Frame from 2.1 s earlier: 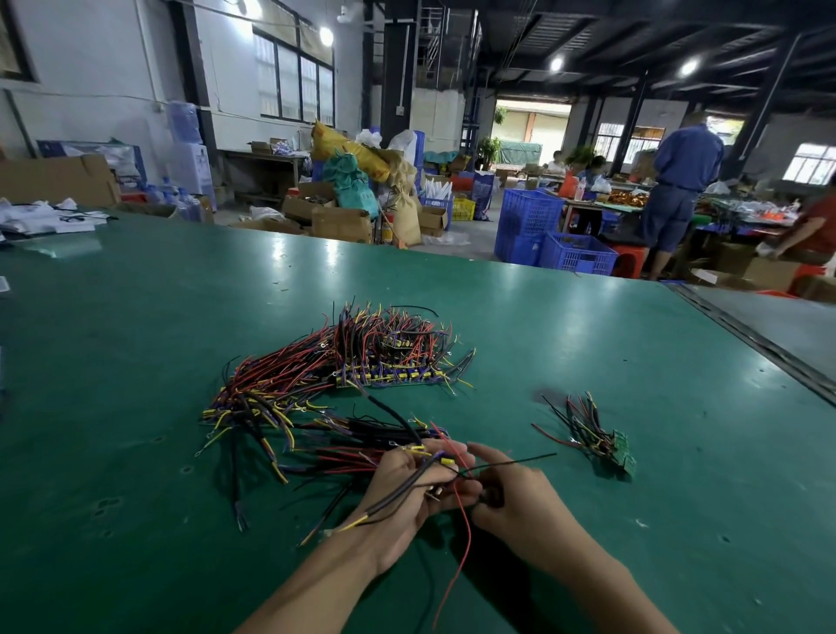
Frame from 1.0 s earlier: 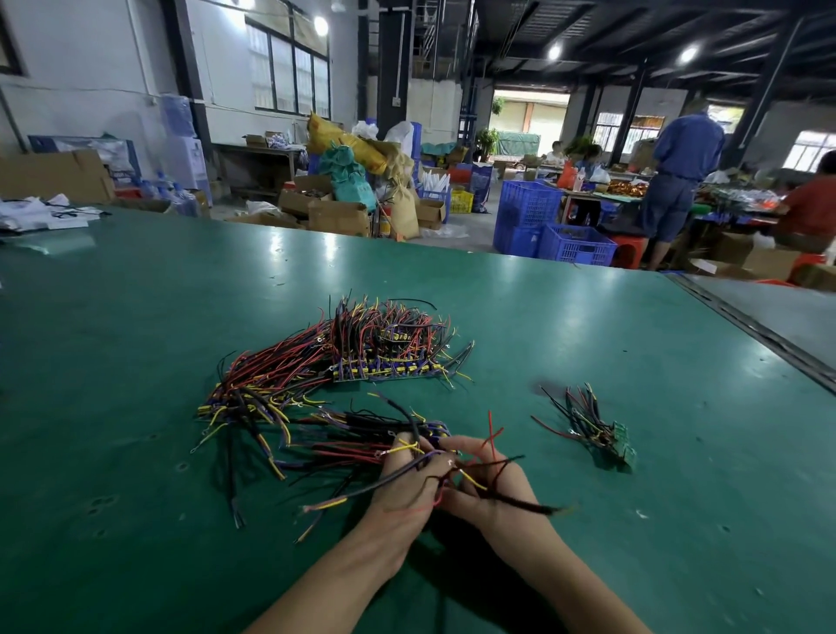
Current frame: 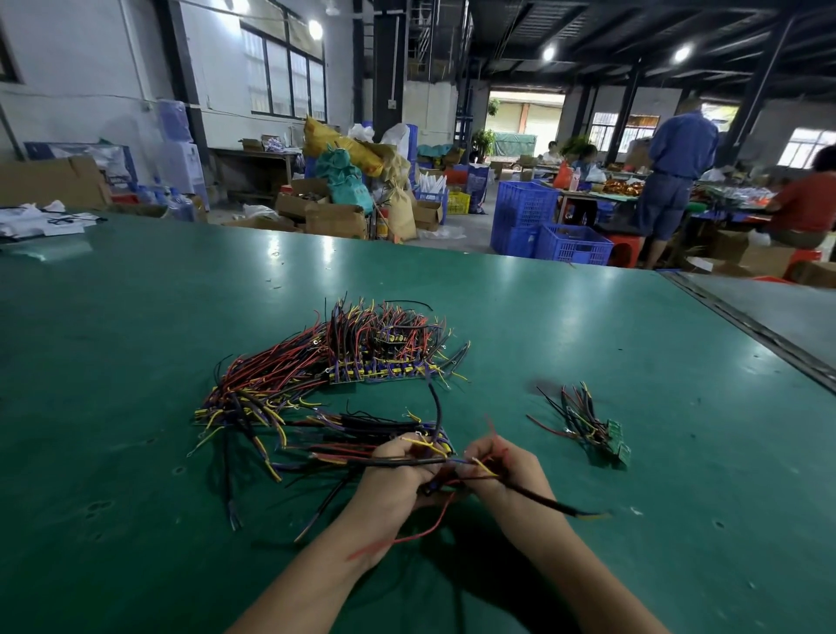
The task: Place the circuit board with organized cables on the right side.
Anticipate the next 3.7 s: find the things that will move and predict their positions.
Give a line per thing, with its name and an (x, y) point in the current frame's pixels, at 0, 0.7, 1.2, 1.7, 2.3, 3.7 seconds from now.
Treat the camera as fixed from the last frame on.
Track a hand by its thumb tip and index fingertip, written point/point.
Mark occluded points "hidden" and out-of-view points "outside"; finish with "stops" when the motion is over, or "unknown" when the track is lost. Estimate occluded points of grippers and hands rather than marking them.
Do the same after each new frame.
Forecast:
small bunch of wired circuit boards: (447, 478) (459, 470) (490, 474) (496, 479) (469, 483) (502, 479)
left hand: (386, 377)/(392, 369) (441, 448)/(435, 418) (393, 424)/(386, 405) (450, 463)/(422, 415) (445, 444)/(409, 412) (426, 450)/(429, 415)
right hand: (455, 466)/(464, 470) (460, 461)/(461, 461) (475, 454)/(466, 450) (481, 457)/(465, 444) (437, 500)/(422, 465) (462, 462)/(474, 449)

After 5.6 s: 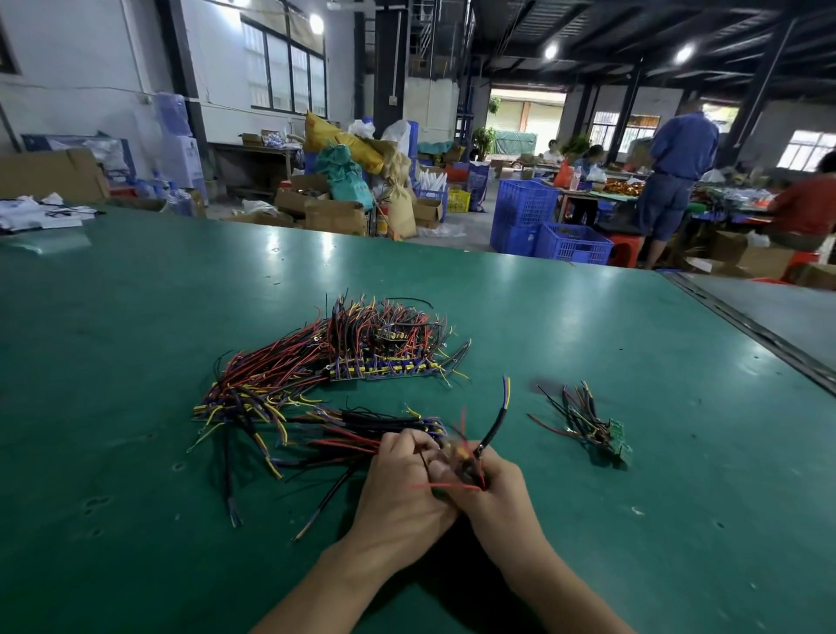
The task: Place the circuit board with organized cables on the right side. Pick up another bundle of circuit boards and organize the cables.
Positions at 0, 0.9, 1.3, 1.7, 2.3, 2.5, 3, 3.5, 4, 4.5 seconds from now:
small bunch of wired circuit boards: (465, 465) (554, 407) (534, 406) (567, 436) stops
circuit board panel with red and black cables: (385, 431) (385, 431) (385, 431) (408, 443) (404, 458) (405, 458) (445, 454) (442, 455) (437, 460) (427, 447)
left hand: (457, 482)/(447, 454) (464, 481)/(453, 438) (441, 463)/(434, 464) (412, 459)/(391, 418) (403, 459)/(370, 410) (387, 454)/(358, 410) (421, 465)/(392, 413) (441, 467)/(441, 434) (454, 470)/(452, 457) (434, 446)/(437, 439)
right hand: (426, 474)/(428, 462) (538, 398)/(591, 361) (493, 420)/(530, 395) (428, 466)/(423, 420) (438, 471)/(455, 436) (438, 475)/(453, 437) (433, 460)/(457, 440) (444, 449)/(459, 451) (467, 437)/(477, 451) (490, 419)/(486, 436)

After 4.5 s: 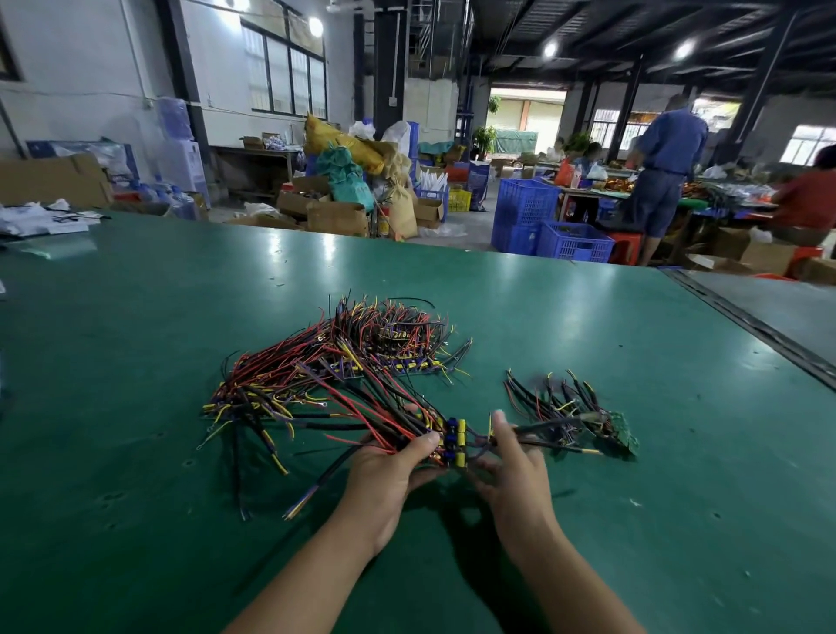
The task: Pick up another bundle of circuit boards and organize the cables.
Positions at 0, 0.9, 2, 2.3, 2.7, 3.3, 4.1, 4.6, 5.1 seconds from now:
circuit board panel with red and black cables: (428, 439) (435, 454) (426, 447) (405, 434) (395, 431) (406, 421) stops
small circuit board with cables: hidden hidden (477, 437) (502, 435) (512, 446) (516, 434) (478, 480) (463, 451) (460, 459)
small circuit board with cables: hidden hidden (476, 453) (498, 449) (510, 459) (516, 450) (475, 490) (454, 453) (453, 462)
small circuit board with cables: hidden hidden (476, 468) (494, 464) (507, 471) (516, 467) (472, 502) (445, 457) (446, 465)
left hand: (435, 440)/(438, 433) (447, 441)/(450, 437) (440, 435)/(441, 442) (422, 418)/(425, 429) (429, 431)/(428, 435) (375, 425)/(348, 415) (483, 490)/(484, 488) (451, 458)/(449, 444) (448, 457)/(446, 452)
right hand: (489, 414)/(487, 431) (474, 416)/(453, 444) (486, 412)/(458, 450) (518, 410)/(475, 447) (498, 430)/(509, 426) (516, 410)/(508, 419) (493, 421)/(448, 435) (449, 450)/(448, 445) (453, 453)/(446, 451)

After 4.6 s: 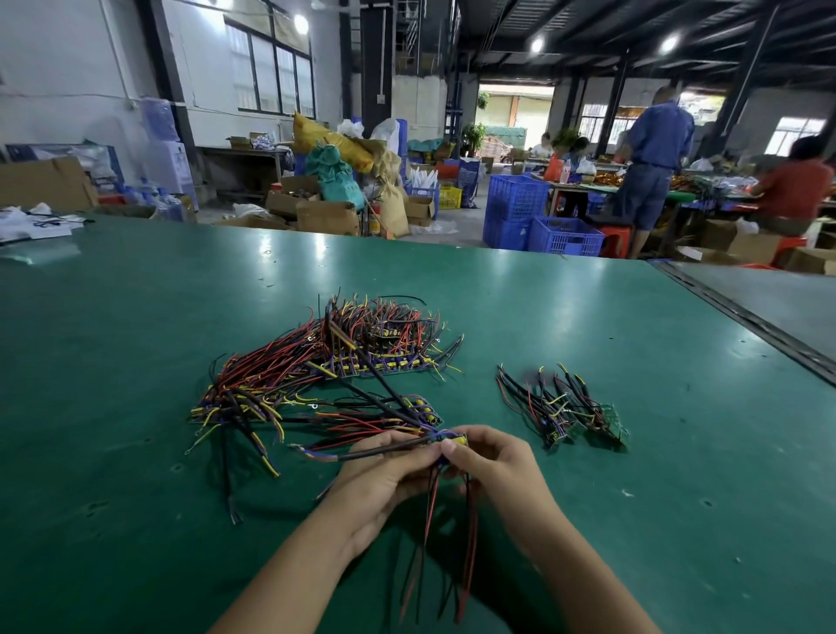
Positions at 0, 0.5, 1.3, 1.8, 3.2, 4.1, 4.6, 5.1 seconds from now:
small circuit board with cables: (455, 447) (451, 455) (457, 468) (465, 452) (452, 459) (455, 463) (456, 464) (498, 434)
small circuit board with cables: (445, 450) (444, 459) (445, 466) (447, 446) (436, 460) (438, 464) (437, 463) (424, 458)
left hand: (442, 455)/(440, 441) (440, 454)/(439, 449) (440, 457)/(441, 455) (432, 449)/(432, 446) (455, 436)/(477, 455) (455, 441)/(473, 470) (450, 433)/(465, 467) (442, 427)/(426, 470)
right hand: (440, 447)/(439, 442) (445, 450)/(437, 448) (447, 463)/(435, 464) (459, 443)/(447, 451) (443, 448)/(430, 451) (448, 437)/(441, 493) (448, 438)/(436, 493) (499, 405)/(482, 446)

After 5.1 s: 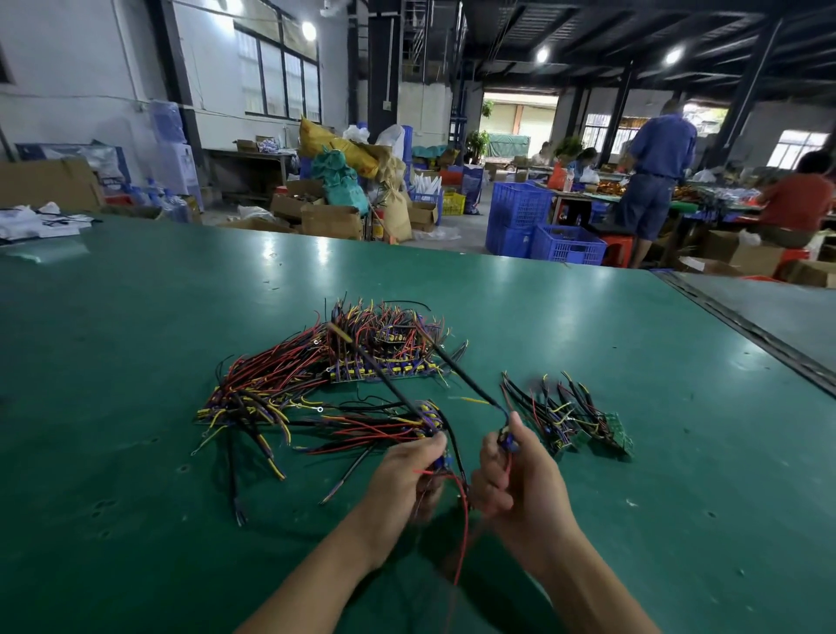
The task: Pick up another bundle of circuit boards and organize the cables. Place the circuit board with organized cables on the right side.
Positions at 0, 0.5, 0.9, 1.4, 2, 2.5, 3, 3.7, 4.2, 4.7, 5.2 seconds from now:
small circuit board with cables: (507, 442) (518, 429) (483, 439) (480, 439) (422, 474) (415, 479) (598, 378) (608, 439) stops
small circuit board with cables: (440, 464) (442, 516) (442, 516) (442, 516) (442, 516) (442, 516) (442, 516) (442, 516) (451, 495) (415, 426) (474, 463)
left hand: (449, 433)/(433, 476) (425, 434)/(377, 491) (471, 478)/(443, 401) (493, 519)/(446, 408) (434, 425)/(390, 376) (403, 404)/(398, 382) (384, 473)/(412, 433) (413, 486)/(395, 479) (458, 508)/(454, 479) (419, 433)/(391, 432) (478, 477)/(467, 451)
right hand: (506, 412)/(489, 453) (522, 413)/(505, 442) (489, 416)/(462, 444) (485, 419)/(464, 444) (415, 475)/(415, 470) (409, 481)/(408, 467) (582, 373)/(586, 359) (467, 510)/(435, 469) (472, 478)/(468, 467) (520, 463)/(505, 448) (484, 449)/(456, 444)

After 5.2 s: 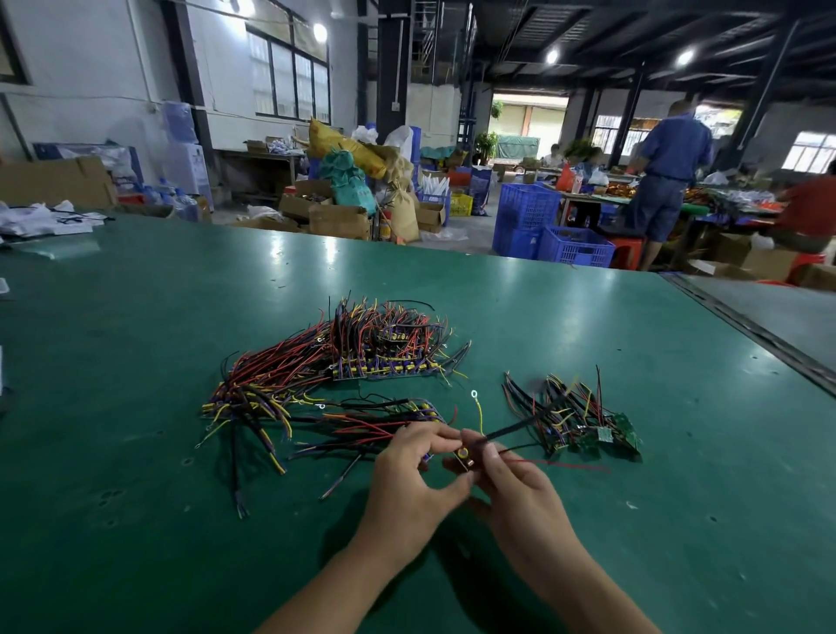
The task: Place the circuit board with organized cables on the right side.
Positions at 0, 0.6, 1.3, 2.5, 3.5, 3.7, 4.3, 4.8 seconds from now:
circuit board panel with red and black cables: (395, 421) (395, 421) (395, 421) (395, 421) (395, 421) (395, 421) (395, 421) (437, 453)
small circuit board with cables: (465, 457) (563, 424) hidden (582, 440) stops
small circuit board with cables: (425, 457) (425, 457) (432, 450) (481, 476) (455, 504) (478, 459) (571, 423) (567, 434)
left hand: (475, 475)/(465, 449) (409, 443)/(389, 432) (441, 454)/(436, 434) (483, 466)/(458, 415) (458, 446)/(436, 452) (459, 443)/(438, 423) (416, 429)/(383, 379) (431, 459)/(434, 433)
right hand: (482, 448)/(454, 442) (556, 411)/(541, 423) (567, 416)/(580, 429) (470, 494)/(476, 451) (451, 510)/(440, 501) (479, 471)/(463, 456) (560, 423)/(559, 428) (458, 442)/(478, 419)

